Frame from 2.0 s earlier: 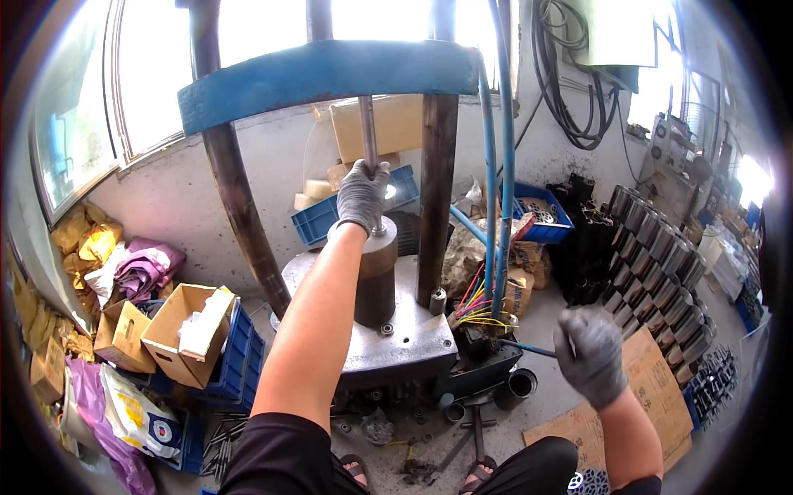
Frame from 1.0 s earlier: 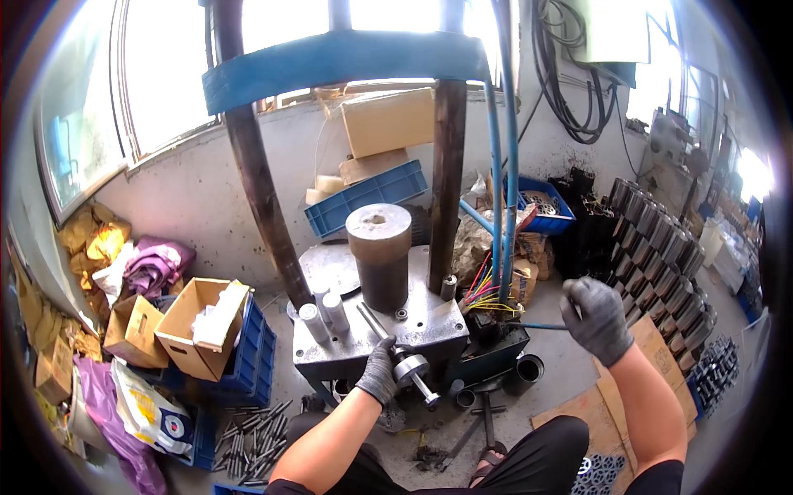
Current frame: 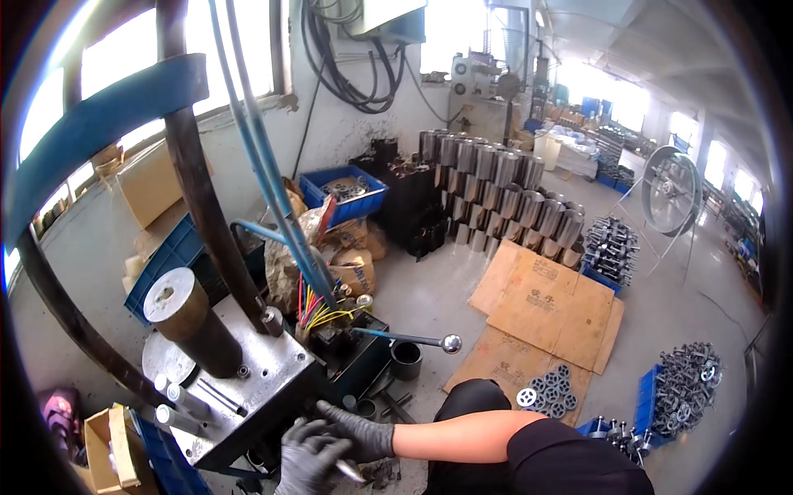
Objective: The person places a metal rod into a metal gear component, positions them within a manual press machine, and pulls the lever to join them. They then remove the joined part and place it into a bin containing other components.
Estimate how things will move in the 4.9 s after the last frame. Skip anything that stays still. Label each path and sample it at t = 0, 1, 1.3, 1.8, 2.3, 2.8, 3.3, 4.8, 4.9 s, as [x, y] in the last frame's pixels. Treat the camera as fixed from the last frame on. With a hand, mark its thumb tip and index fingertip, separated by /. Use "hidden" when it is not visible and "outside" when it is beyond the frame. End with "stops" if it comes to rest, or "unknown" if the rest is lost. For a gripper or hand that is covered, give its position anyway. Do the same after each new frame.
metal gear and shaft assembly: [330, 455] [296, 434] [302, 442] [314, 442] [400, 368] [602, 391] [640, 452] [629, 445] [631, 447]
left hand: [345, 456]/[347, 438] [299, 434]/[286, 424] [297, 437]/[284, 426] [314, 440]/[304, 430] [325, 438]/[317, 432] [340, 450]/[337, 440] [341, 455]/[340, 446] [327, 452]/[324, 448] [328, 452]/[325, 447]
right hand: [323, 402]/[315, 435] [353, 450]/[343, 441] [332, 431]/[328, 421] [317, 436]/[318, 429] [397, 361]/[398, 350] [595, 388]/[602, 371] [645, 444]/[646, 443] [629, 445]/[635, 435] [635, 438]/[641, 427]

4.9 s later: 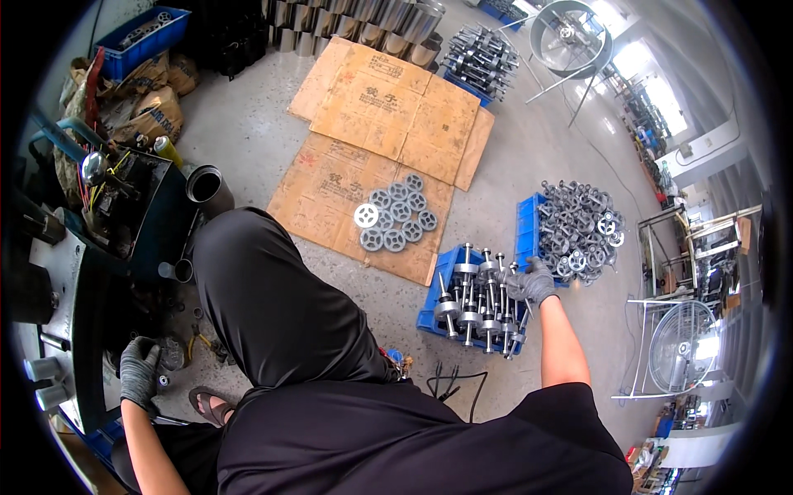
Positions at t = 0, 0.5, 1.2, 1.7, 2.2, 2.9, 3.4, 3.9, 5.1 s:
metal gear and shaft assembly: [513, 286] [514, 283] [490, 274] hidden hidden hidden hidden hidden hidden
steel rod: hidden hidden hidden hidden hidden [167, 437] [163, 428] [192, 423] [61, 312]
left hand: [155, 350]/[152, 345] [155, 350]/[151, 345] [158, 357]/[154, 352] [91, 356]/[93, 345] [182, 466]/[181, 463] [209, 452]/[209, 453] [189, 418]/[184, 418] [206, 413]/[202, 412] [58, 319]/[56, 312]
right hand: [515, 276]/[522, 264] [519, 270]/[525, 276] [504, 276]/[524, 276] [503, 268]/[521, 265] [386, 150]/[385, 147] [176, 253]/[167, 254] [193, 226]/[186, 221] [182, 247]/[178, 238] [93, 327]/[101, 323]

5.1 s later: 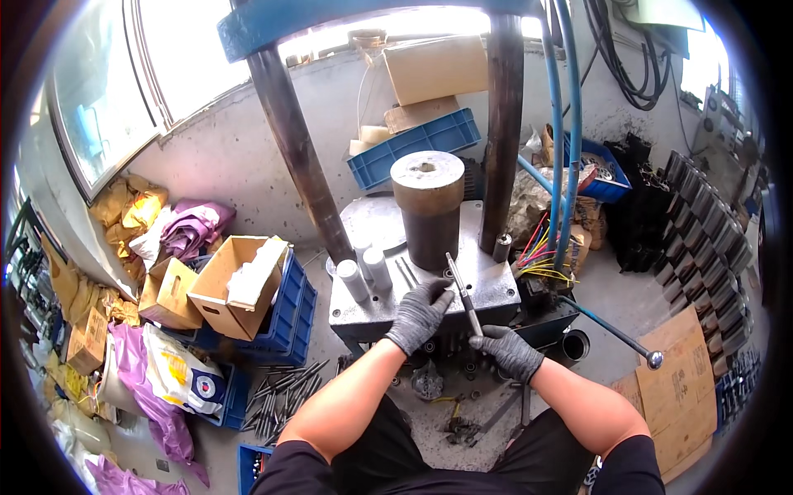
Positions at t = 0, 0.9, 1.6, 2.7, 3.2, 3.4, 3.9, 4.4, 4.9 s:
white wrapped cylinder of bearings: [353, 281] [372, 284] [479, 355] [351, 274] [361, 269] stops
steel rod: [463, 295] [458, 277] stops
steel rod: [323, 382] [323, 382] [323, 382] [323, 382] [323, 382] [323, 382] [334, 379] [331, 383] [349, 412]
left hand: [453, 290]/[451, 281] [391, 286]/[374, 270] [480, 325]/[479, 325] [368, 275]/[353, 257] [324, 283]/[314, 270] [296, 356]/[289, 351] [354, 400]/[345, 396] [354, 407]/[353, 407] [326, 404]/[327, 403]
right hand: [475, 338]/[476, 342] [474, 312]/[478, 291] [470, 380]/[462, 359] [501, 372]/[495, 354] [530, 370]/[525, 351] [556, 371]/[551, 354] [576, 381]/[574, 371] [590, 369]/[588, 361] [592, 370]/[590, 361]

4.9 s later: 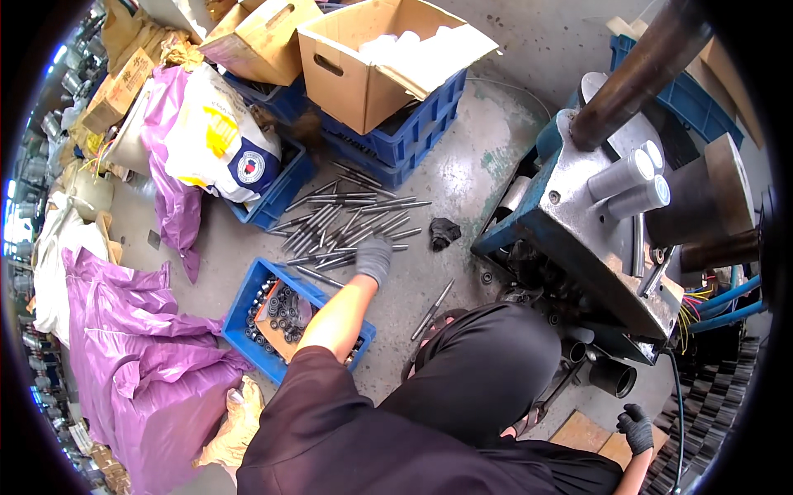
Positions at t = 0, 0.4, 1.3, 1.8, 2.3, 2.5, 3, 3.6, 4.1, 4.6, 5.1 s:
steel rod: [378, 250] [382, 252] [437, 285] [434, 285] [429, 287] [431, 288] [435, 285] [435, 305] stops
steel rod: [320, 277] [320, 277] [320, 277] [320, 277] [320, 277] [320, 277] [320, 277] [318, 282] [416, 291] [427, 302] [427, 302]
steel rod: hidden hidden hidden hidden hidden hidden hidden [348, 261] [348, 261] [351, 269] [421, 298]
left hand: [386, 249]/[386, 247] [382, 245]/[383, 244] [435, 301]/[424, 286] [426, 302]/[419, 289] [423, 303]/[417, 291] [425, 308]/[419, 293] [428, 315]/[426, 297] [347, 284]/[343, 286] [420, 271]/[416, 268] [371, 263]/[371, 262] [400, 267]/[395, 258]
right hand: [621, 419]/[624, 409] [623, 418]/[626, 408] [621, 410]/[625, 400] [654, 284]/[669, 277] [659, 272]/[667, 262] [663, 276]/[668, 267] stops

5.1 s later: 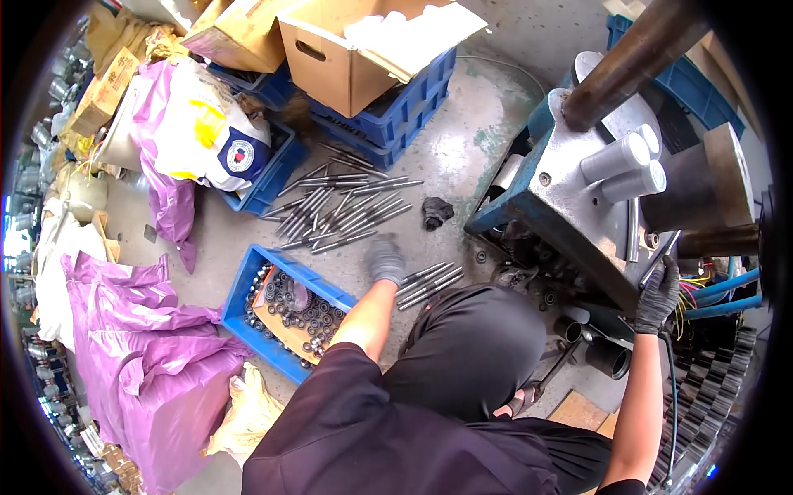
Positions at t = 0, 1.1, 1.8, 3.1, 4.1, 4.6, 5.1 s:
steel rod: [379, 219] [388, 229] [409, 257] hidden hidden hidden hidden
steel rod: hidden hidden hidden [357, 216] [390, 252] [408, 255] hidden
left hand: [398, 247]/[393, 237] [415, 247]/[408, 228] [399, 222]/[385, 204] [387, 229]/[369, 212] [388, 259]/[382, 248] [413, 262]/[401, 256] [327, 235]/[312, 246]

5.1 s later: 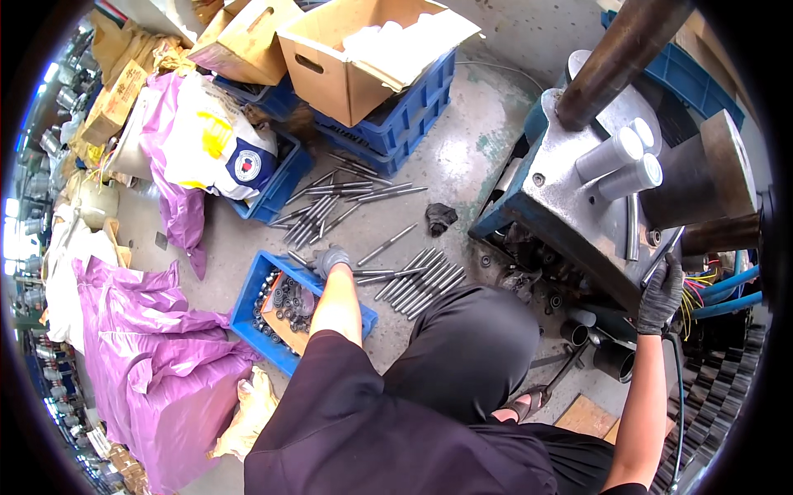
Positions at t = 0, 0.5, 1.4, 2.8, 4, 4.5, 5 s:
steel rod: [310, 266] [330, 257] hidden hidden hidden hidden hidden
steel rod: [394, 193] [394, 193] [394, 193] [394, 193] [404, 211] [415, 250] [424, 247]
left hand: [335, 243]/[320, 254] [334, 262]/[331, 261] [382, 225]/[374, 210] [428, 276]/[411, 262] [414, 209]/[413, 201] [436, 246]/[431, 237] [441, 265]/[437, 249]

